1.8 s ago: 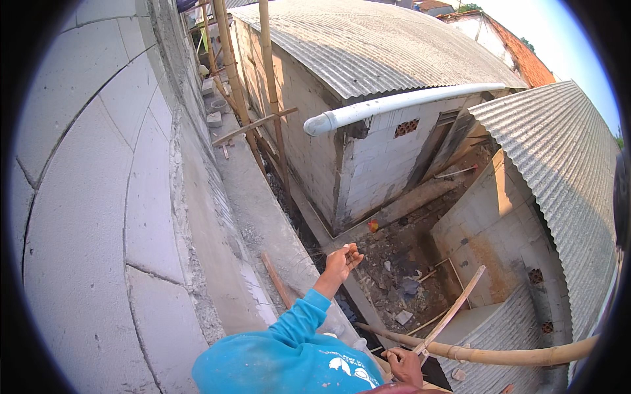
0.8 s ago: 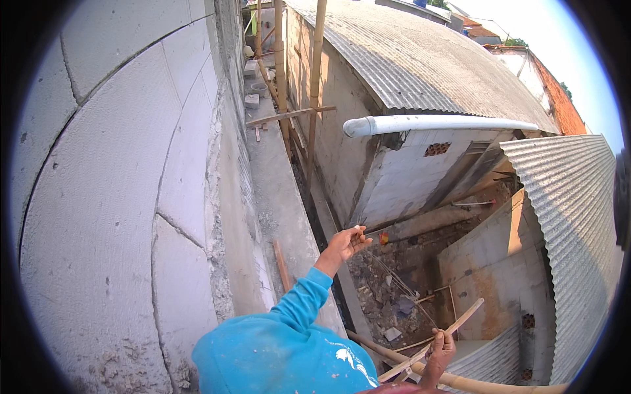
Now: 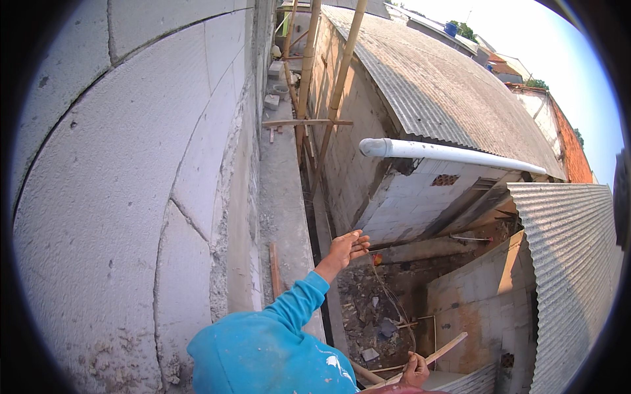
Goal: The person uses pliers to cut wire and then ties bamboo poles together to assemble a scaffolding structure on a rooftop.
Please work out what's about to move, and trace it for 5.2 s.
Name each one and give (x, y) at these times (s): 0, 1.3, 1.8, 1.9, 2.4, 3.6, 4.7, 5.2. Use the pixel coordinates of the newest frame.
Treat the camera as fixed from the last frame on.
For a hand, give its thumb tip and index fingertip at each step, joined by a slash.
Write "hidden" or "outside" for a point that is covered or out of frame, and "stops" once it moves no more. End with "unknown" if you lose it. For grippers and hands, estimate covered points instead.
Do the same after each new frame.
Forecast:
thin dark tie wire strands: (391, 295) (362, 309) (343, 302) (340, 299) (364, 295) (392, 286) (354, 291) (384, 305)
left hand: (357, 233)/(361, 233) (344, 203)/(351, 202) (347, 199)/(352, 199) (337, 192)/(344, 193) (337, 186)/(346, 185) (341, 164)/(351, 162) (348, 139)/(355, 141) (380, 210)/(392, 222)
right hand: (409, 357)/(405, 357) (390, 385)/(384, 382) (365, 379)/(365, 377) (363, 385)/(359, 385) (385, 374)/(387, 375) (411, 373)/(403, 373) outside (384, 386)/(376, 386)

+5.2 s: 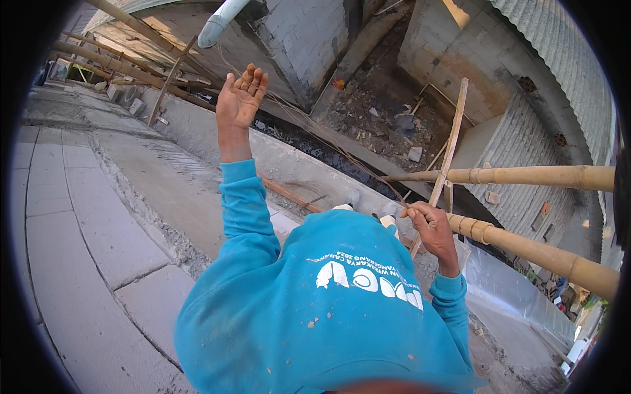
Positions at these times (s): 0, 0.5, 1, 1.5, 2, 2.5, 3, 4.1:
thin dark tie wire strands: (320, 138) (324, 161) (372, 128) (333, 123) (316, 144) (322, 126) (276, 156) (300, 138)
left hand: (228, 75)/(249, 68) (258, 82)/(265, 77) (284, 81)/(296, 75) (244, 89)/(252, 81) (240, 85)/(248, 75) (228, 91)/(235, 81) (177, 122)/(178, 112) (182, 118)/(186, 106)
right hand: (410, 211)/(406, 215) (371, 222)/(370, 224) (425, 177)/(423, 177) (422, 166)/(411, 171) (377, 192)/(378, 195) (400, 154)/(396, 159) (378, 212)/(379, 218) (413, 186)/(409, 186)

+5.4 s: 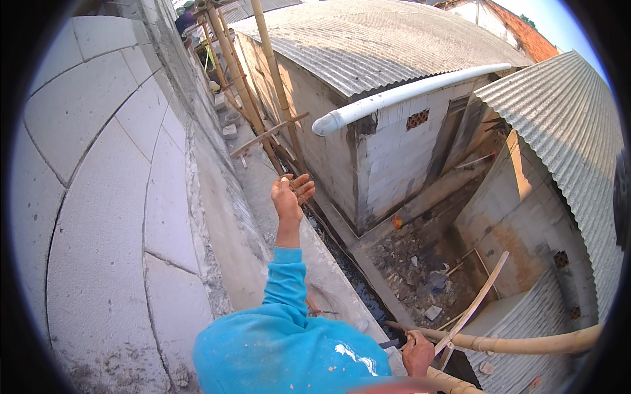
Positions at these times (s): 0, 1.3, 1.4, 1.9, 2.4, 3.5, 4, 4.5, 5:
thin dark tie wire strands: (347, 256) (339, 269) (345, 265) (358, 253) (355, 266) (354, 262) (394, 277) (439, 297) (465, 300)
left hand: (283, 179)/(290, 176) (289, 180)/(295, 176) (287, 182)/(292, 179) (298, 173)/(304, 170) (292, 169)/(299, 167) (288, 168)/(294, 165) (319, 170)/(325, 165) (411, 204)/(415, 202) (460, 253)/(462, 255)
right hand: (411, 339)/(409, 336) (396, 359)/(396, 363) (421, 355)/(413, 361) (421, 342)/(418, 340) (426, 353)/(421, 354) (429, 348)/(427, 347) (450, 365)/(444, 363) (431, 393)/(439, 388) (456, 374)/(462, 366)

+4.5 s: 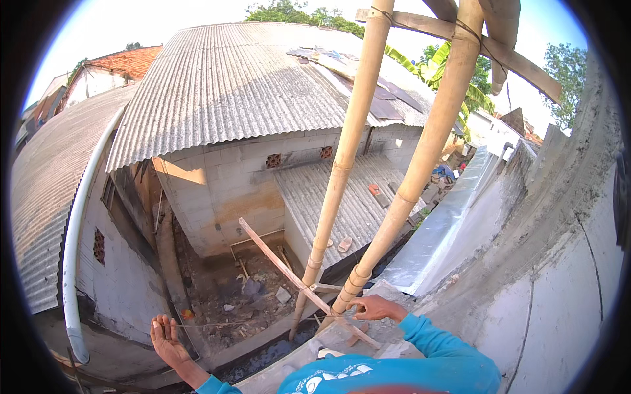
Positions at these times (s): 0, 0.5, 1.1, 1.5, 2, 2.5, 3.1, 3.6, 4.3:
thin dark tie wire strands: (246, 321) (252, 300) (234, 306) (236, 307) (272, 283) (325, 252) (531, 141) (503, 168) (541, 124)
left hand: (153, 324)/(154, 318) (205, 297)/(208, 293) (187, 299)/(192, 292) (187, 293)/(191, 286) (243, 267)/(249, 263) (276, 217)/(285, 210) (343, 151)/(348, 149) (364, 117)/(369, 118) (388, 80)/(389, 81)
right hand: (353, 318)/(349, 310) (330, 306)/(323, 300) (328, 307)/(319, 306) (334, 317)/(321, 315) (330, 310)/(317, 296) (373, 277)/(363, 265) (534, 162)/(534, 148) (503, 180)/(503, 169) (545, 144)/(545, 132)

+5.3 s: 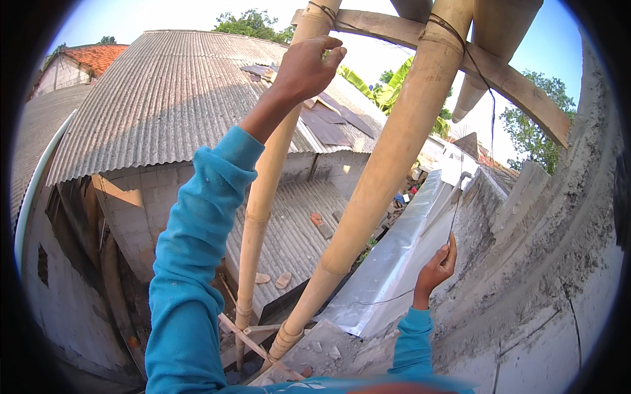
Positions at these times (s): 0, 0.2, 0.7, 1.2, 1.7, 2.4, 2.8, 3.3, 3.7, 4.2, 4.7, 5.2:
thin dark tie wire strands: (452, 229) (451, 165) (457, 149) (437, 59) hidden hidden (441, 70) (450, 72) (446, 72) (378, 5) (381, 20) (386, 18)
left hand: (344, 51)/(338, 45) (356, 39)/(352, 30) (331, 8)/outside (344, 2)/outside outside outside outside (359, 6)/(362, 1) (359, 11)/(365, 16) (371, 25)/(374, 29) (378, 52)/(379, 54) (390, 41)/(391, 49)
right hand: (448, 245)/(452, 233) (449, 184)/(450, 172) (452, 153)/(457, 146) (433, 53)/(435, 49) (436, 30)/(440, 25) (439, 27)/(446, 19) (445, 56)/(446, 55) (453, 59)/(450, 62) (444, 61)/(438, 64) (456, 64)/(453, 70) (452, 63)/(448, 68) (455, 88)/(451, 74)

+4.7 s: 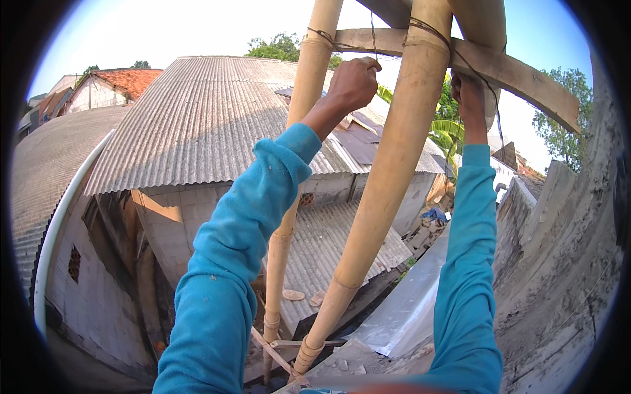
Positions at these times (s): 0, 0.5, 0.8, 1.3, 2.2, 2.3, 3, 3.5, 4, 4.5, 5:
thin dark tie wire strands: (374, 34) (373, 32) (375, 35) (389, 41) (445, 70) (446, 70) (450, 76) (446, 71) (457, 63) (447, 47) (440, 47)
left hand: (373, 67)/(377, 69) (375, 54)/(382, 61) (381, 60)/(388, 69) (402, 69)/(409, 76) (421, 62)/(420, 71) (404, 54)/(404, 60) (444, 89)/(439, 93) (445, 89)/(436, 82) (460, 79)/(446, 79) (481, 114)/(487, 91) (393, 10)/(410, 23)
right hand: (455, 66)/(452, 72) (457, 91)/(453, 78) (444, 77)/(438, 66) (447, 79)/(439, 69) (438, 88)/(431, 81) (438, 82)/(432, 77) (446, 88)/(439, 87) (453, 88)/(440, 82) (461, 75)/(452, 81) (472, 77)/(463, 73) (466, 74)/(459, 72)

